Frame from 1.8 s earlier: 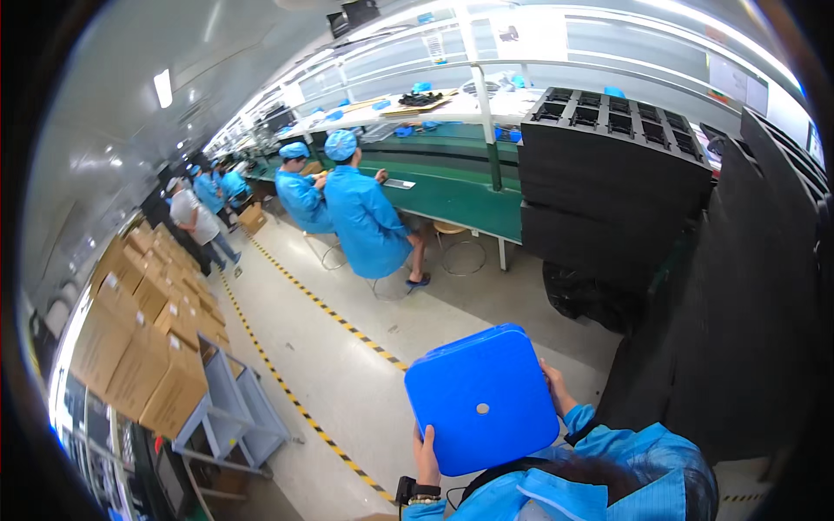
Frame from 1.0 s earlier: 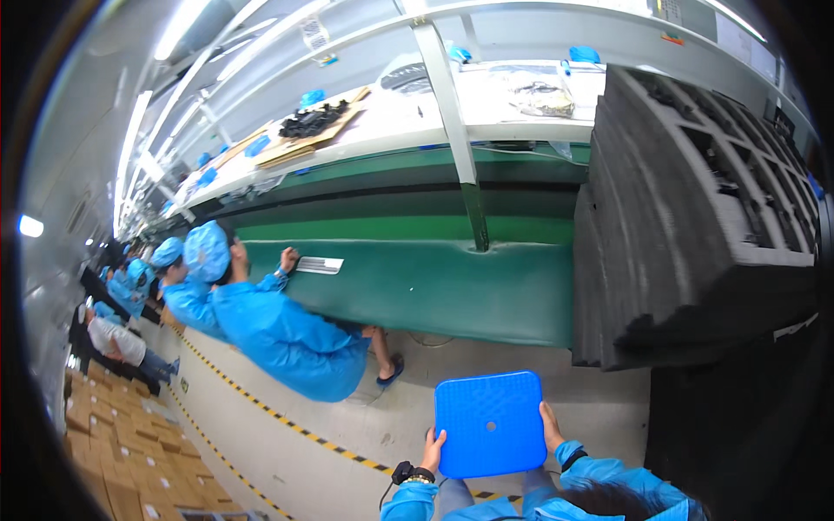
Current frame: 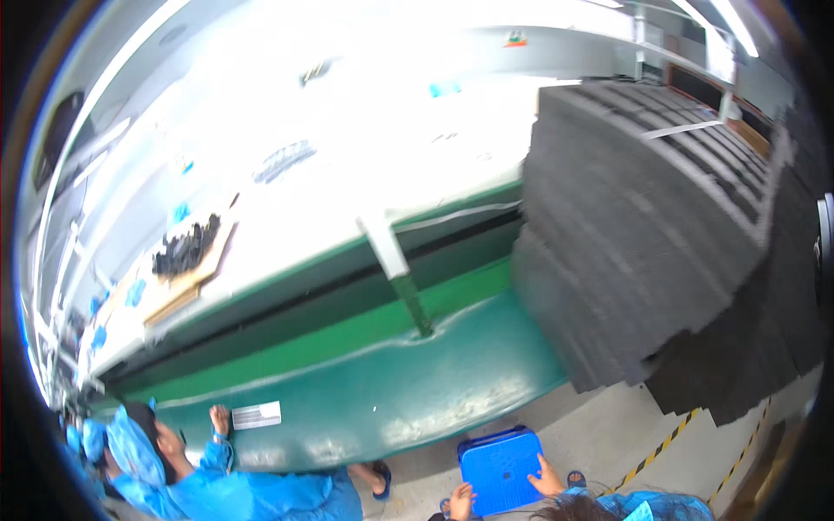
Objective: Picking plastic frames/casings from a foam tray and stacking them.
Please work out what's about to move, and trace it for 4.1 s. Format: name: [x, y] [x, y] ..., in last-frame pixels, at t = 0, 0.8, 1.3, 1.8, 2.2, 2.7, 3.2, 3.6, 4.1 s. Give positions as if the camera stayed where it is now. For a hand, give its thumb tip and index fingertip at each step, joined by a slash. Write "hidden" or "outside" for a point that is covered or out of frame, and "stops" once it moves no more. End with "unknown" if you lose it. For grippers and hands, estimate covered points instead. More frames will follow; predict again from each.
blue plastic stool: [504, 473] [554, 457] stops
black plastic casing: hidden [721, 192] [721, 192] [721, 192] [721, 192] [704, 183] [694, 159] [676, 161] [673, 124]
black plastic casing: hidden [723, 173] [723, 173] [723, 173] [723, 173] [717, 170] [723, 179] [709, 162] [724, 151]
left hand: [469, 487]/[465, 480] [662, 329]/[660, 310] [705, 187]/[702, 167] [703, 203]/[695, 178] [702, 207]/[691, 180] [710, 202]/[707, 176] [686, 156]/[662, 141] [663, 158]/[641, 140] [657, 124]/[642, 117]
right hand: [528, 477]/[540, 456] [779, 324]/[773, 325] [778, 184]/[773, 174] [753, 154]/[752, 148] [732, 181]/[727, 161] [732, 182]/[724, 162] [720, 169]/[711, 149] [713, 154]/[711, 151] [720, 137]/[715, 134]

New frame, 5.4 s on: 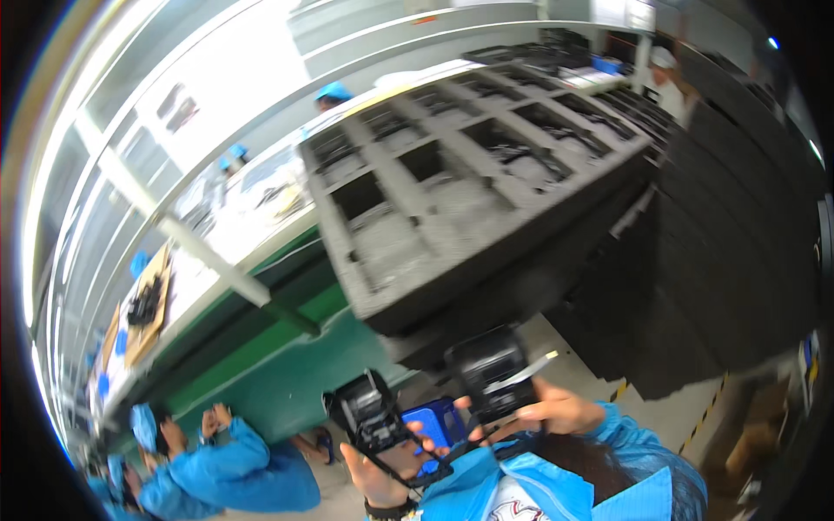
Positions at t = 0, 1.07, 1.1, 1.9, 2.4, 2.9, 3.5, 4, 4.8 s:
black plastic casing: [378, 427] hidden hidden hidden hidden hidden hidden [450, 293] [348, 466]
black plastic casing: [498, 386] [532, 360] [530, 360] [522, 344] [527, 341] hidden hidden hidden [427, 377]
left hand: [335, 448]/[392, 412] [395, 352]/[407, 361] [399, 349]/[411, 358] [433, 297]/[444, 306] [428, 296]/[440, 304] [423, 296]/[436, 303] [447, 290]/[460, 300] [464, 292]/[464, 302] [338, 455]/[344, 452]
right hand: [520, 413]/[482, 378] [524, 355]/[537, 351] [522, 354]/[534, 353] [523, 326]/[520, 330] [531, 324]/[534, 325] [527, 333]/[522, 334] [561, 351]/[552, 355] [562, 318]/[554, 327] [420, 393]/[413, 372]

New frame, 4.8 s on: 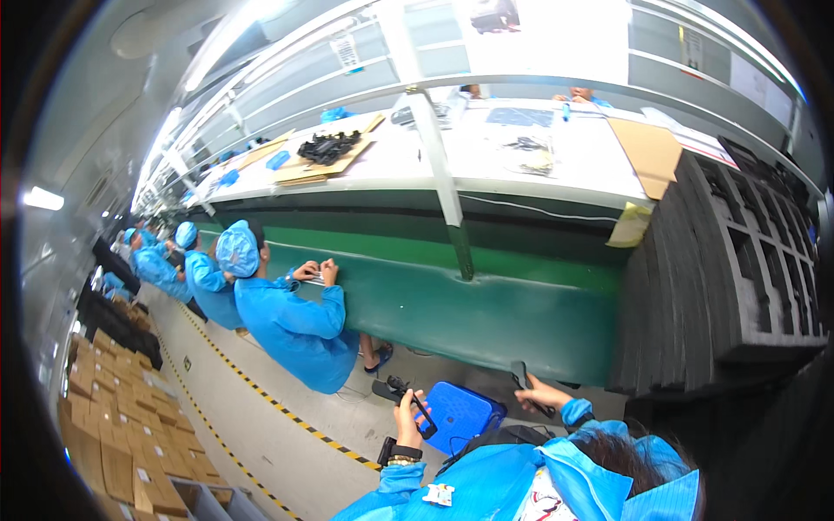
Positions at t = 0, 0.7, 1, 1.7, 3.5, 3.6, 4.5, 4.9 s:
black plastic casing: [407, 404] [501, 335] [559, 348] [553, 317] [559, 269] [558, 270] [558, 282] [555, 285]
black plastic casing: [529, 387] [600, 341] [617, 359] [603, 319] [614, 277] [613, 276] [611, 286] [603, 289]
left hand: [410, 391]/[414, 392] [478, 317]/[517, 322] [535, 315]/[581, 322] [527, 287]/[573, 299] [539, 255]/[565, 258] [539, 257]/[566, 259] [538, 269]/[563, 265] [540, 275]/[551, 275]
right hand: [517, 396]/[523, 374] [627, 331]/[589, 321] [645, 350]/[597, 344] [632, 313]/[587, 314] [637, 270]/[602, 256] [637, 270]/[602, 256] [630, 280]/[611, 270] [620, 285]/[591, 285]

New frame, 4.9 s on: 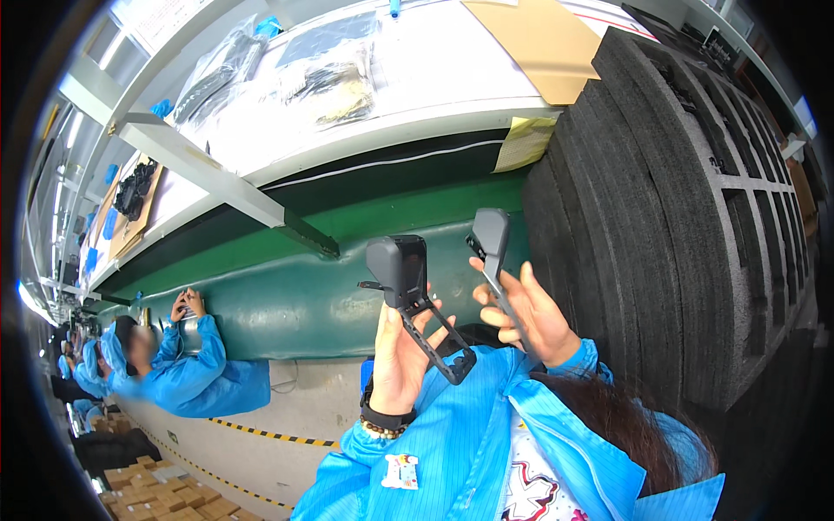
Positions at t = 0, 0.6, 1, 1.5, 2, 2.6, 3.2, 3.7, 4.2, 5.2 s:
black plastic casing: [417, 303] [413, 335] [401, 330] [399, 357] [383, 260] [382, 188] hidden hidden hidden hidden
black plastic casing: [496, 274] [491, 295] [487, 292] [494, 328] [466, 238] [437, 185] hidden hidden hidden hidden
left hand: [386, 308]/[410, 281] [365, 327]/[428, 295] [359, 330]/[418, 292] [393, 380]/[361, 295] [386, 288]/[404, 274] [394, 211]/[388, 208] [397, 281]/[387, 272] [472, 252]/[476, 247] [457, 243]/[456, 218] [538, 217]/[545, 212]
right hand: [523, 266]/[477, 267] [467, 338]/[501, 255] [459, 339]/[511, 250] [479, 346]/[499, 276] [477, 266]/[455, 262] [463, 199]/[469, 200] [469, 273]/[473, 259] [750, 447]/[738, 420] [799, 261]/[798, 253] [799, 248]/[799, 243]

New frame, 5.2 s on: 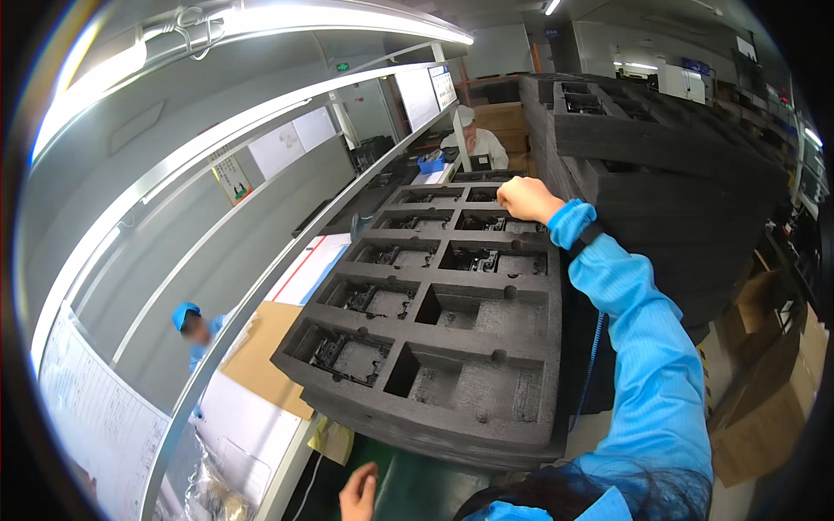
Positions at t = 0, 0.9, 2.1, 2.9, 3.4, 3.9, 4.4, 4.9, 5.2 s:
black plastic casing: [495, 223] [478, 220] [488, 248] [486, 235] [450, 324] [404, 426] outside outside outside
black plastic casing: [493, 260] [493, 260] [493, 260] [482, 275] [445, 423] outside outside outside outside
left hand: [372, 480]/[375, 468] [447, 423]/[428, 393] unknown
right hand: [507, 210]/[504, 206] [501, 208]/[498, 202] [514, 244]/[508, 234] [495, 221]/[491, 216] unknown

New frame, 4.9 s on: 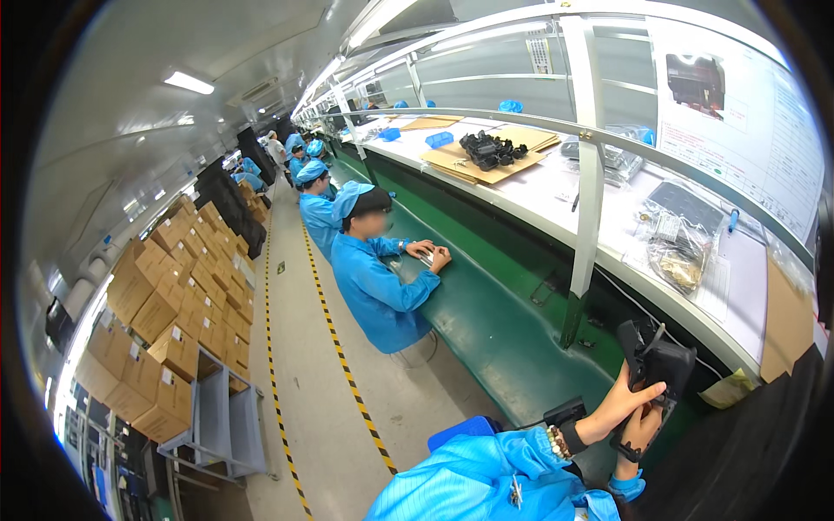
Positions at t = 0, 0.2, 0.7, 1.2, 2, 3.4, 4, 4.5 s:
black plastic casing: [665, 384] [666, 395] [662, 393] [687, 389] [670, 408] [654, 415] [646, 420] [661, 419]
black plastic casing: [636, 371] [639, 378] [632, 387] [640, 393] [609, 402] [607, 406] [608, 416] [606, 394]
left hand: [661, 382]/[647, 351] [660, 410]/[645, 361] [647, 404]/[636, 372] [642, 426]/[645, 388] [599, 382]/[626, 384] [601, 395]/[626, 392] [620, 405]/[623, 406] [597, 385]/[606, 390]
right hand: [644, 399]/[646, 392] [639, 410]/[645, 401] [655, 410]/[659, 396] [677, 410]/[693, 396] [682, 421]/[664, 414] [670, 427]/[654, 423] [650, 430]/[637, 424] [683, 429]/[664, 404]

